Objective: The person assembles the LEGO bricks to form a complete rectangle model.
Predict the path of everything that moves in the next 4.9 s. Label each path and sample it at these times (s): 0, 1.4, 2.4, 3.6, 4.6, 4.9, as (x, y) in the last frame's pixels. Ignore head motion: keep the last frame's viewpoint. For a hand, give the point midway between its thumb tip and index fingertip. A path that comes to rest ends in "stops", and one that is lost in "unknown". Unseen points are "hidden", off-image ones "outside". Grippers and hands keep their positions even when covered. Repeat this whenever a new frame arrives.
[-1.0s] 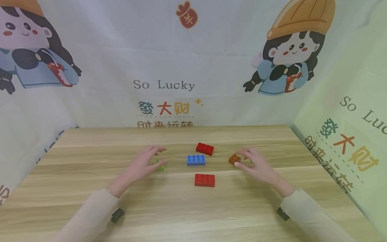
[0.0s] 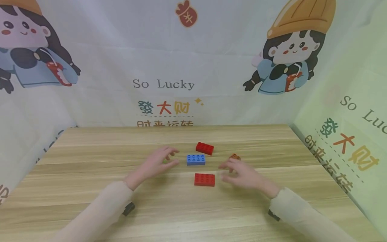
blue 2x4 LEGO brick: (196, 159) (196, 159) (196, 160) (194, 165) (192, 171) (192, 174)
red 2x4 LEGO brick: (204, 179) (204, 179) (205, 180) (210, 176) (214, 174) (214, 174)
left hand: (176, 154) (186, 155) (186, 157) (184, 163) (182, 168) (181, 169)
right hand: (213, 169) (205, 175) (206, 175) (210, 171) (214, 169) (213, 169)

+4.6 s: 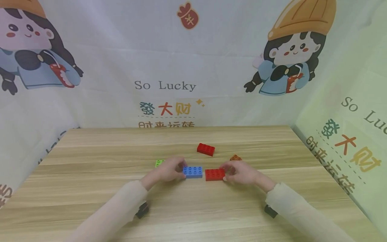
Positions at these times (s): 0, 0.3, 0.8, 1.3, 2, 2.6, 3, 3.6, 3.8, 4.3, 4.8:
right hand: (215, 170) (214, 170) (214, 169) (213, 170) (214, 163) (213, 152) (211, 148) (206, 146) stops

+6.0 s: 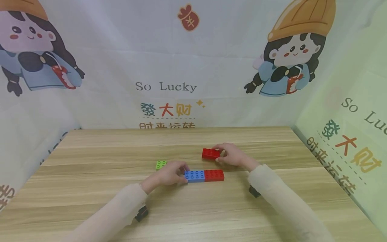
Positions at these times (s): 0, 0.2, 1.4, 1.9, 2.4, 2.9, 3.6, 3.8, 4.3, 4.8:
red 2x4 LEGO brick: (211, 154) (212, 155) (212, 164) (210, 168) (208, 171) (206, 172) stops
right hand: (208, 152) (208, 153) (209, 161) (208, 165) (206, 166) (203, 167) stops

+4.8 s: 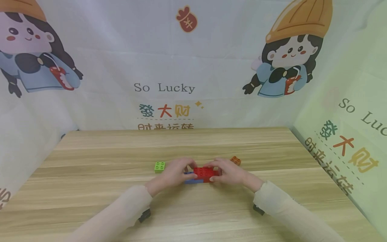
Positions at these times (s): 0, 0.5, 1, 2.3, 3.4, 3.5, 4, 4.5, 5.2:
right hand: (201, 168) (203, 168) (204, 168) (204, 168) (222, 156) (224, 155) (228, 156) (226, 158) (225, 159)

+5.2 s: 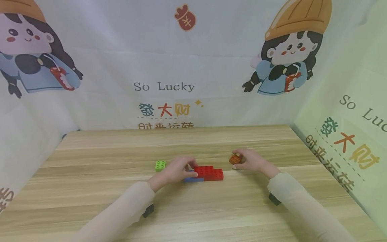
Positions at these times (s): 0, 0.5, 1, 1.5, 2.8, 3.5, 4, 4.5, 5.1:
orange 2x2 LEGO brick: (235, 159) (235, 159) (235, 160) (234, 161) (228, 167) (223, 170) (219, 171) stops
right hand: (226, 157) (226, 156) (227, 158) (226, 159) (220, 164) (215, 166) (212, 167) stops

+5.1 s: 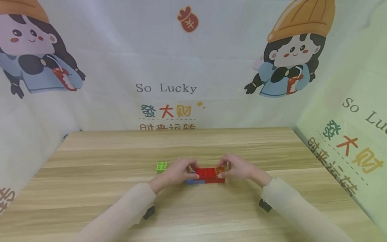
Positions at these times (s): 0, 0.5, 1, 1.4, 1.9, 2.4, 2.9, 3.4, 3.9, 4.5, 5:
left hand: (194, 170) (194, 170) (195, 170) (194, 170) (194, 170) (194, 170) (192, 169) (187, 170) (182, 169) (172, 161) (165, 161)

